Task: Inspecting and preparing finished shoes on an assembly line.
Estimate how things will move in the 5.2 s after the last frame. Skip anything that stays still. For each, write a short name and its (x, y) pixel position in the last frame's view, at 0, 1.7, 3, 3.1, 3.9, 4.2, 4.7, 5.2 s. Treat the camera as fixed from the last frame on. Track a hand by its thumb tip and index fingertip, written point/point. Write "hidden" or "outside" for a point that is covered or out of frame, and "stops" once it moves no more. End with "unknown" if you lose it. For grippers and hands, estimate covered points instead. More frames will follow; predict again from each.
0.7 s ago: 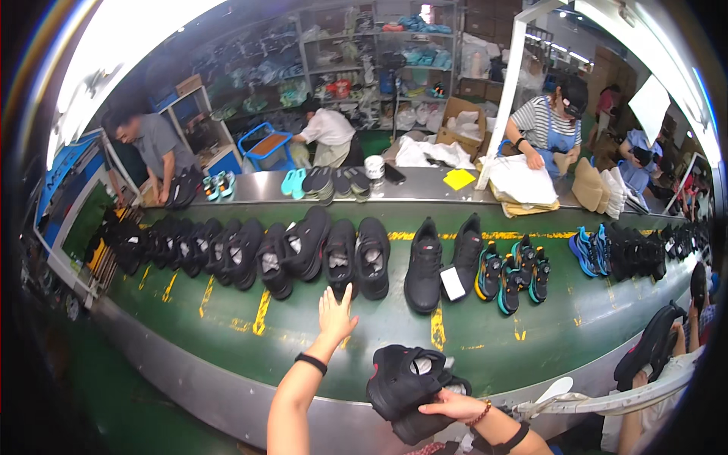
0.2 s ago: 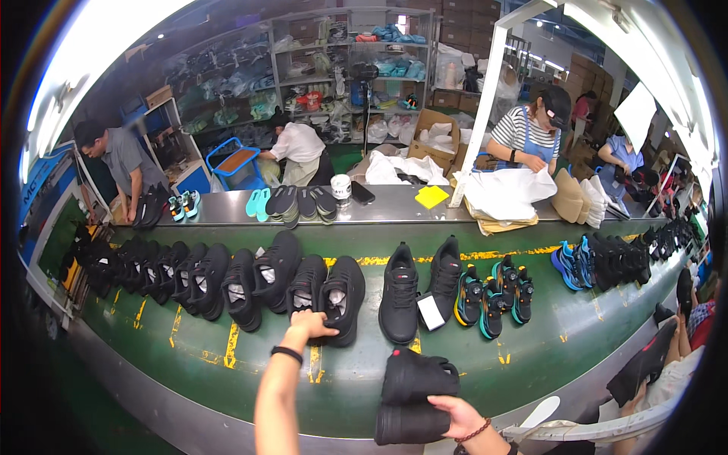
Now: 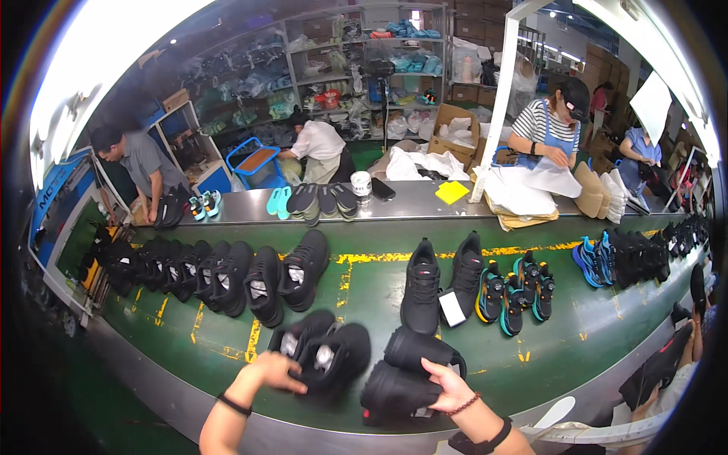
pair of black sneakers: (409, 375) (372, 284) stops
black sneaker with red sole accent: (299, 339) hidden outside outside outside outside outside (297, 436)
black sneaker with red sole accent: (337, 359) hidden outside outside outside outside outside (337, 445)
left hand: (307, 393)/(299, 373) outside (320, 447)/(315, 441) (320, 443)/(316, 437) (320, 420)/(317, 420) (319, 420)/(317, 421) (307, 427)/(304, 427) (307, 452)/(284, 431)
right hand: (426, 360)/(407, 364) (351, 423)/(348, 400) (359, 440)/(358, 434) (361, 433)/(361, 427) (361, 418)/(362, 412) (359, 418)/(361, 413) (349, 426)/(350, 420) (350, 452)/(358, 426)

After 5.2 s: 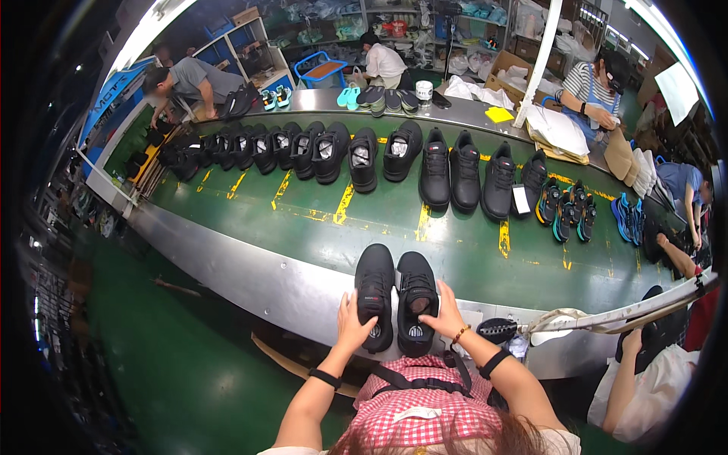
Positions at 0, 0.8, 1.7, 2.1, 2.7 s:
black sneaker with red sole accent: (374, 296) (358, 301) (342, 321) (328, 325) (361, 310)
black sneaker with red sole accent: (416, 301) (464, 294) (419, 295) (394, 301) hidden
left hand: (376, 318)/(359, 294) (361, 347)/(367, 333) (362, 372)/(361, 351) (344, 386)/(342, 364) (383, 368)/(384, 340)
right hand: (422, 315)/(437, 284) (470, 318)/(456, 301) (445, 326)/(433, 308) (411, 321)/(428, 296) (395, 323)/(385, 302)

